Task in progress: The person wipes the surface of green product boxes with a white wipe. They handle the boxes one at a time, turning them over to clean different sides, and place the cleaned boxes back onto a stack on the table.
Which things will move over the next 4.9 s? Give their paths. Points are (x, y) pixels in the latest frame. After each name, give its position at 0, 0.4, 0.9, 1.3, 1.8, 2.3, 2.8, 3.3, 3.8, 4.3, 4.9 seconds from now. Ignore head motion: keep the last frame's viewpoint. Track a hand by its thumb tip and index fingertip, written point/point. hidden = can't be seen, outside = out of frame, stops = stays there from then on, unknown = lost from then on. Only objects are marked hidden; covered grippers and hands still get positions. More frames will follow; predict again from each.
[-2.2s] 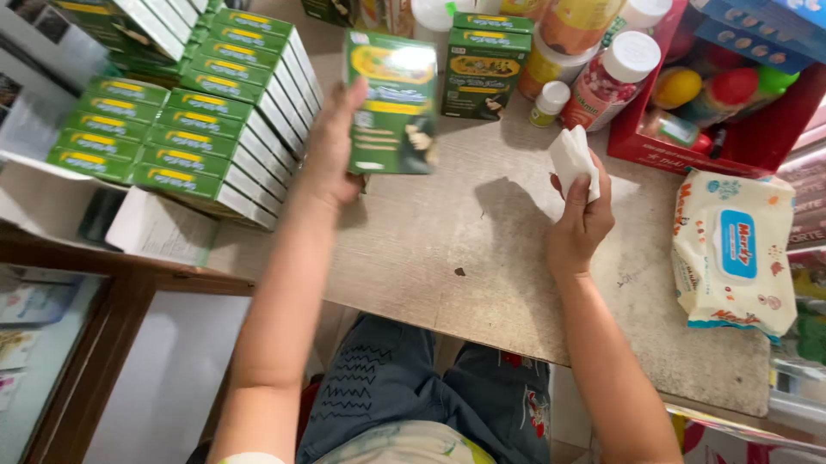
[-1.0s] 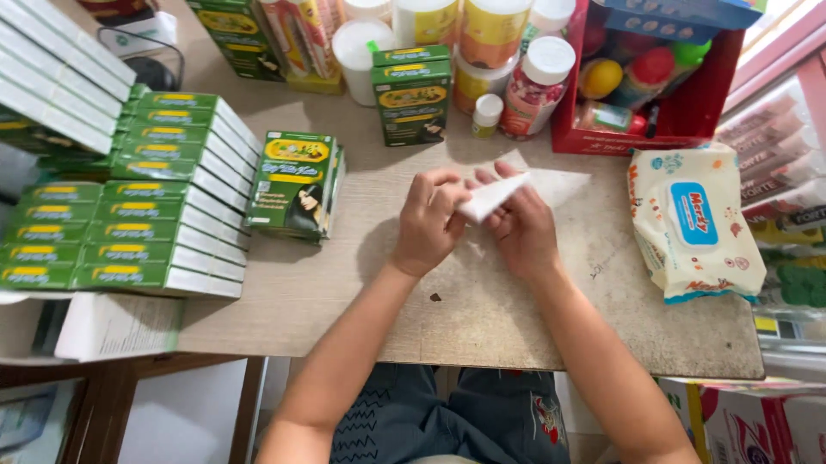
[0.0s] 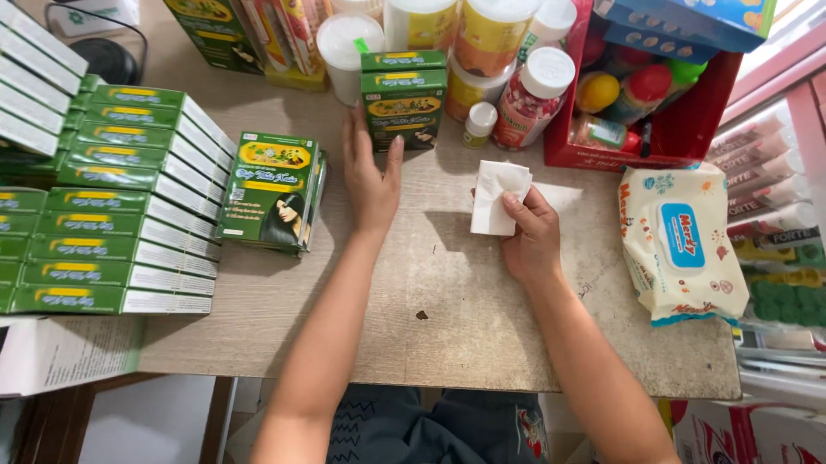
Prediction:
green product box: (404, 112) (419, 127) (474, 193) (463, 189) (458, 183) (454, 182) (478, 200) (450, 183) (468, 190) (440, 179) (460, 189)
white wipe: (499, 198) (504, 201) (488, 199) (459, 200) (453, 220) (448, 217) (461, 208) (496, 187) (465, 208) (451, 228) (476, 207)
left hand: (398, 138)/(357, 105) (423, 158)/(395, 147) (456, 184)/(478, 175) (415, 153)/(467, 154) (412, 151)/(468, 155) (397, 150)/(470, 146) (424, 176)/(486, 179) (400, 155)/(458, 132) (411, 162)/(469, 146) (381, 150)/(434, 119) (406, 155)/(462, 131)
right hand: (506, 196)/(498, 176) (512, 196)/(503, 178) (501, 213)/(500, 188) (449, 256)/(446, 206) (457, 246)/(439, 218) (456, 248)/(436, 219) (460, 236)/(450, 207) (490, 217)/(482, 185) (465, 231)/(454, 204) (445, 254)/(438, 217) (469, 221)/(473, 187)

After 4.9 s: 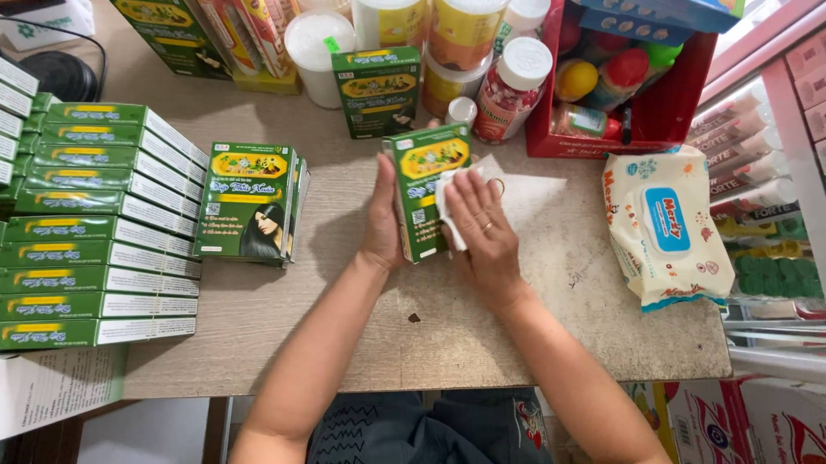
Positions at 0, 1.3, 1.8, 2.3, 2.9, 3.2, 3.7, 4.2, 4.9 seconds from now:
green product box: (434, 191) (399, 176) (460, 218) (402, 179) (433, 192) (385, 170) (455, 220) (436, 195) (447, 203)
white wipe: (452, 206) (436, 220) (470, 199) (423, 230) (417, 233) (423, 227) (460, 205) (417, 248) (441, 219)
left hand: (375, 157)/(433, 127) (332, 148)/(401, 105) (427, 184)/(481, 160) (337, 145)/(409, 109) (375, 151)/(446, 132) (317, 141)/(393, 99) (433, 179)/(481, 167) (417, 161)/(440, 130) (442, 163)/(448, 149)
right hand: (446, 221)/(448, 186) (430, 234)/(430, 204) (459, 219)/(465, 182) (410, 253)/(408, 219) (411, 255)/(398, 228) (415, 243)/(405, 217) (448, 224)/(455, 188) (418, 264)/(402, 247) (444, 234)/(429, 216)

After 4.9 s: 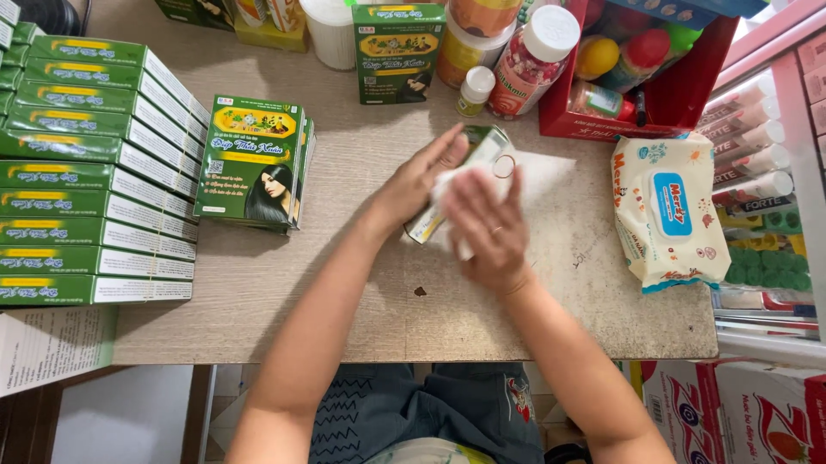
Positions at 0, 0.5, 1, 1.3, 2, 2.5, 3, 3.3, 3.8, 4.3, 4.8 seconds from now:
green product box: (457, 183) (454, 184) (456, 179) (451, 184) (435, 161) (453, 165) (468, 174) (474, 178) (489, 166) (481, 180) (491, 181)
white wipe: (456, 198) (450, 208) (430, 227) (436, 222) (523, 164) (474, 182) (507, 165) (513, 165) (551, 170) (501, 184) (478, 204)
left hand: (458, 141)/(460, 127) (458, 148)/(464, 127) (456, 142)/(462, 126) (458, 151)/(469, 131) (407, 123)/(464, 144) (403, 123)/(460, 124) (427, 134)/(475, 141) (434, 139)/(480, 150) (472, 202)/(497, 140) (469, 207)/(488, 164) (487, 208)/(507, 154)
right hand: (458, 215)/(444, 195) (454, 212)/(440, 200) (429, 241)/(419, 219) (441, 225)/(422, 213) (560, 168)/(536, 145) (456, 201)/(461, 159) (487, 183)/(503, 145) (506, 177)/(519, 143) (546, 194)/(553, 160) (509, 196)/(497, 182) (473, 224)/(469, 199)

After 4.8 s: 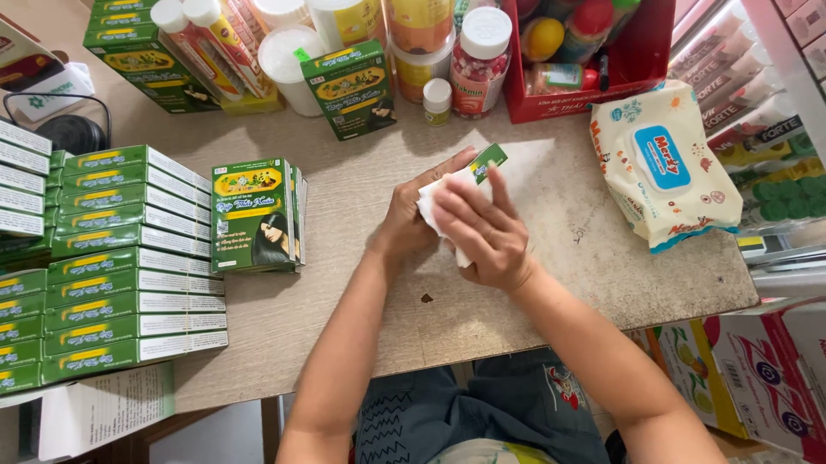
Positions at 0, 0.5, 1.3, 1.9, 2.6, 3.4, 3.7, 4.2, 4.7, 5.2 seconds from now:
green product box: (465, 182) (446, 169) (424, 177) (444, 186) (401, 165) (385, 162) (432, 177) (425, 168) (425, 168) (437, 193)
white wipe: (445, 209) (513, 148) (447, 178) (462, 168) (415, 207) (421, 208) (457, 172) (478, 168) (421, 221) (467, 168)
left hand: (470, 208)/(471, 154) (451, 207)/(454, 169) (371, 160)/(430, 145) (398, 160)/(447, 152) (344, 146)/(414, 121) (326, 145)/(403, 114) (376, 147)/(428, 139) (388, 147)/(427, 143) (401, 154)/(419, 137) (419, 166)/(439, 153)
right hand: (448, 228)/(435, 207) (521, 163)/(512, 144) (443, 202)/(437, 166) (457, 187)/(457, 149) (419, 225)/(396, 201) (426, 222)/(404, 205) (461, 187)/(452, 160) (485, 196)/(481, 158) (425, 244)/(406, 224) (470, 187)/(458, 166)

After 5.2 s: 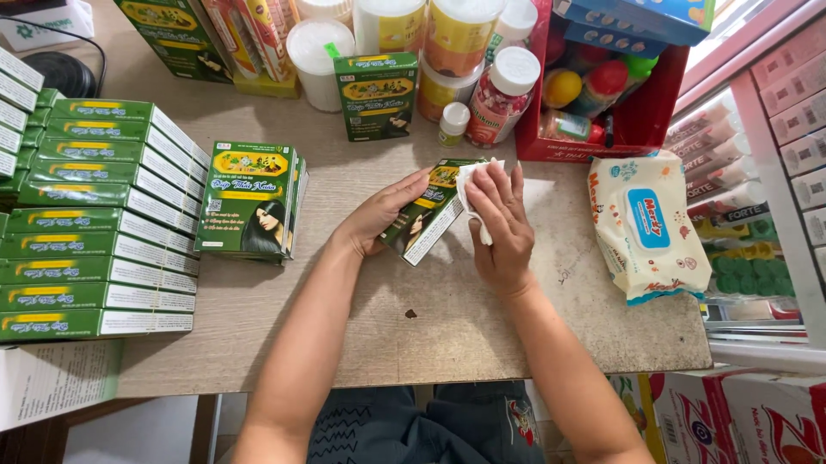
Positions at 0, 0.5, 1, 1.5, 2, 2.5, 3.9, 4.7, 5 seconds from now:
green product box: (434, 209) (438, 199) (446, 200) (453, 209) (460, 212) (420, 184) (409, 176) (404, 173) (423, 176)
white wipe: (476, 191) (440, 222) (440, 214) (480, 194) (468, 200) (445, 225) (426, 228) (474, 196) (485, 203)
left hand: (423, 179)/(442, 170) (421, 171)/(443, 161) (396, 165)/(468, 181) (420, 188)/(456, 192) (439, 194)/(470, 193) (377, 164)/(430, 159) (345, 164)/(419, 144) (339, 158)/(421, 134) (380, 155)/(434, 148)
right hand: (474, 210)/(469, 187) (440, 244)/(431, 219) (448, 235)/(434, 203) (470, 210)/(480, 173) (456, 219)/(461, 181) (426, 232)/(430, 195) (431, 232)/(409, 210) (470, 217)/(467, 192) (486, 228)/(492, 197)

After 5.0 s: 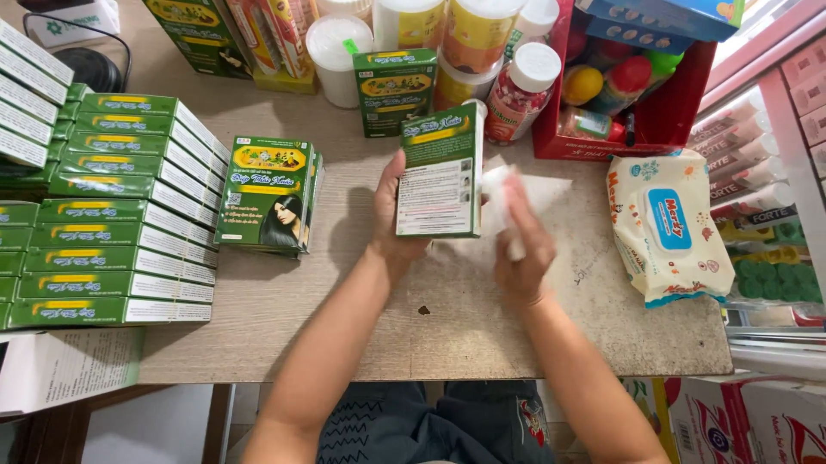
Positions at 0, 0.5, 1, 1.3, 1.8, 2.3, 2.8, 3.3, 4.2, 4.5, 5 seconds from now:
green product box: (440, 171) (470, 198) (499, 188) (486, 188) (462, 170) (459, 193) (443, 182) (471, 208) (403, 158) (409, 161) (411, 161)
white wipe: (502, 200) (530, 192) (490, 195) (515, 172) (524, 175) (460, 195) (464, 195) (482, 186) (452, 197) (414, 228) (458, 194)
left hand: (397, 150)/(451, 144) (438, 186)/(454, 166) (465, 214)/(474, 178) (476, 211)/(483, 171) (451, 177)/(449, 159) (413, 161)/(454, 132) (393, 148)/(435, 114) (449, 175)/(486, 146) (347, 136)/(414, 114) (345, 147)/(418, 123) (348, 144)/(413, 115)
right hand: (503, 225)/(510, 193) (525, 212)/(529, 178) (483, 222)/(482, 196) (513, 188)/(508, 171) (519, 192)/(526, 164) (458, 218)/(451, 187) (464, 214)/(457, 183) (470, 208)/(477, 172) (468, 213)/(447, 191) (416, 245)/(397, 230) (458, 215)/(435, 202)

